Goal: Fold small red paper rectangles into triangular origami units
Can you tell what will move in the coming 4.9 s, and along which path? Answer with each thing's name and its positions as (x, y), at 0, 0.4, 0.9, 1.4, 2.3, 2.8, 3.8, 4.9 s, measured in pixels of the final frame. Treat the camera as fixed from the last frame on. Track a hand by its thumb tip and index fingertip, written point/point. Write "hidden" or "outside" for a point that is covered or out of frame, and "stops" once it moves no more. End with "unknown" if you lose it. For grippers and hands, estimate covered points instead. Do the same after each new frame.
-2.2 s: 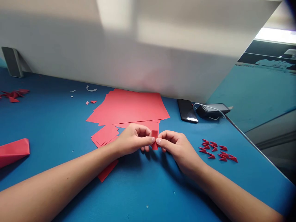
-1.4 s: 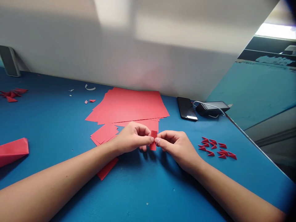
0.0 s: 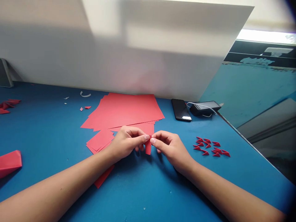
small folded red paper rectangle: (148, 145) (150, 144) (150, 145) (151, 143) (151, 138) (151, 142) (149, 134) (150, 134)
left hand: (152, 137)/(148, 144) (153, 138)/(150, 147) (152, 141)/(149, 150) (151, 141)/(148, 148) (151, 137)/(150, 142) (152, 139)/(150, 145) (148, 130)/(144, 137) (148, 132)/(147, 127)
right hand: (150, 140)/(151, 144) (153, 135)/(153, 142) (152, 137)/(151, 140) (152, 138)/(153, 144) (152, 135)/(152, 141) (152, 137)/(154, 143) (158, 131)/(159, 138) (155, 141)/(153, 128)

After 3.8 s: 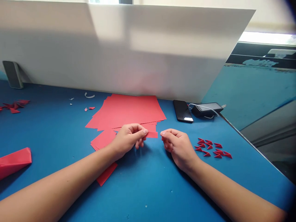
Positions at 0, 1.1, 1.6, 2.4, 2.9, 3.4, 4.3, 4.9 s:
small folded red paper rectangle: (151, 134) (151, 135) (160, 130) (153, 138) (152, 139) (152, 141) (152, 140) (151, 138)
left hand: (150, 131)/(146, 137) (150, 132)/(149, 127) (161, 149)/(160, 148) (160, 151)/(151, 159) (160, 151)/(150, 162) (159, 157)/(147, 164) (159, 154)/(155, 166) (158, 148)/(150, 163)
right hand: (159, 132)/(161, 138) (156, 141)/(155, 128) (163, 131)/(166, 126) (159, 141)/(160, 136) (158, 142)/(160, 134) (154, 139)/(153, 145) (155, 140)/(154, 142) (154, 141)/(156, 147)

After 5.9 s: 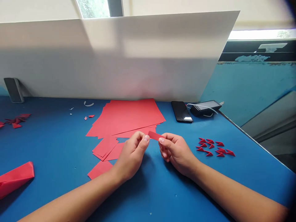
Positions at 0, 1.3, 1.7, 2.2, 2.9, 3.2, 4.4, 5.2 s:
small folded red paper rectangle: (156, 137) (157, 145) (149, 135) (155, 144) (160, 153) (158, 150) (154, 141) (154, 140)
left hand: (146, 136)/(143, 149) (155, 143)/(150, 153) (148, 133)/(145, 142) (156, 146)/(151, 154) (163, 159)/(161, 170) (159, 152)/(156, 165) (154, 145)/(156, 148) (153, 140)/(153, 145)
right hand: (158, 138)/(161, 147) (155, 154)/(166, 168) (156, 146)/(162, 158) (155, 156)/(159, 168) (159, 147)/(169, 166) (161, 143)/(166, 163) (157, 138)/(155, 139) (154, 143)/(156, 140)

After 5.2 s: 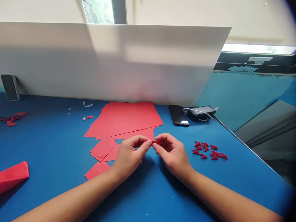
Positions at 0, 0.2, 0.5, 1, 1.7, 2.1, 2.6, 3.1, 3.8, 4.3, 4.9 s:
small folded red paper rectangle: (153, 142) (151, 143) (151, 144) (151, 145) (152, 146) (152, 144) (152, 143) (156, 169) (158, 177) (156, 186) (155, 183)
left hand: (152, 141)/(151, 146) (152, 142)/(150, 148) (150, 140)/(152, 146) (149, 142)/(149, 149) (151, 143)/(151, 148) (150, 141)/(150, 146) (149, 139)/(149, 145) (152, 162)/(154, 168) (152, 172)/(149, 184) (160, 182)/(159, 166) (159, 186)/(157, 179)
right hand: (153, 144)/(154, 142) (152, 144)/(150, 145) (154, 142)/(153, 147) (154, 144)/(150, 147) (153, 147)/(151, 151) (155, 144)/(152, 148) (157, 143)/(155, 149) (164, 171)/(162, 175) (158, 187)/(156, 171) (158, 189)/(157, 188) (159, 196)/(154, 192)

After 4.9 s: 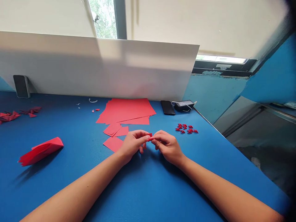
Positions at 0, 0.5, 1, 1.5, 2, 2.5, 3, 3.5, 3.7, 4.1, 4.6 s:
left hand: (152, 136)/(151, 137) (153, 137)/(153, 139) (153, 137)/(153, 140) (151, 137)/(153, 141) (151, 136)/(152, 143) (152, 137)/(152, 143) (152, 137)/(153, 142) (152, 138)/(152, 140) (152, 137)/(152, 139) (154, 138)/(154, 139) (152, 137)/(150, 139)

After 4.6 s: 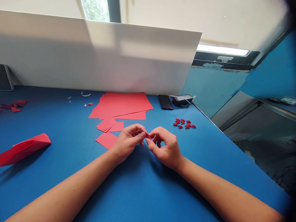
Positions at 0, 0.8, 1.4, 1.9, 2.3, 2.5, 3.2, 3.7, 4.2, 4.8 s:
small folded red paper rectangle: (149, 136) (146, 134) (147, 133) (147, 133) (147, 132) (148, 132) (148, 132) (148, 130) (149, 132) (148, 135)
left hand: (148, 133)/(146, 135) (146, 133)/(145, 135) (147, 132)/(145, 135) (146, 130)/(143, 134) (146, 129)/(145, 132) (146, 127)/(146, 133) (146, 131)/(147, 136) (143, 127)/(144, 133) (146, 132)/(147, 133) (146, 135)/(147, 138)
right hand: (148, 141)/(149, 139) (148, 139)/(147, 139) (148, 138)/(145, 142) (147, 140)/(148, 135) (149, 137)/(148, 133) (148, 137)/(148, 132) (145, 138)/(148, 127) (152, 130)/(148, 129) (149, 132)/(147, 131) (148, 136)/(147, 138)

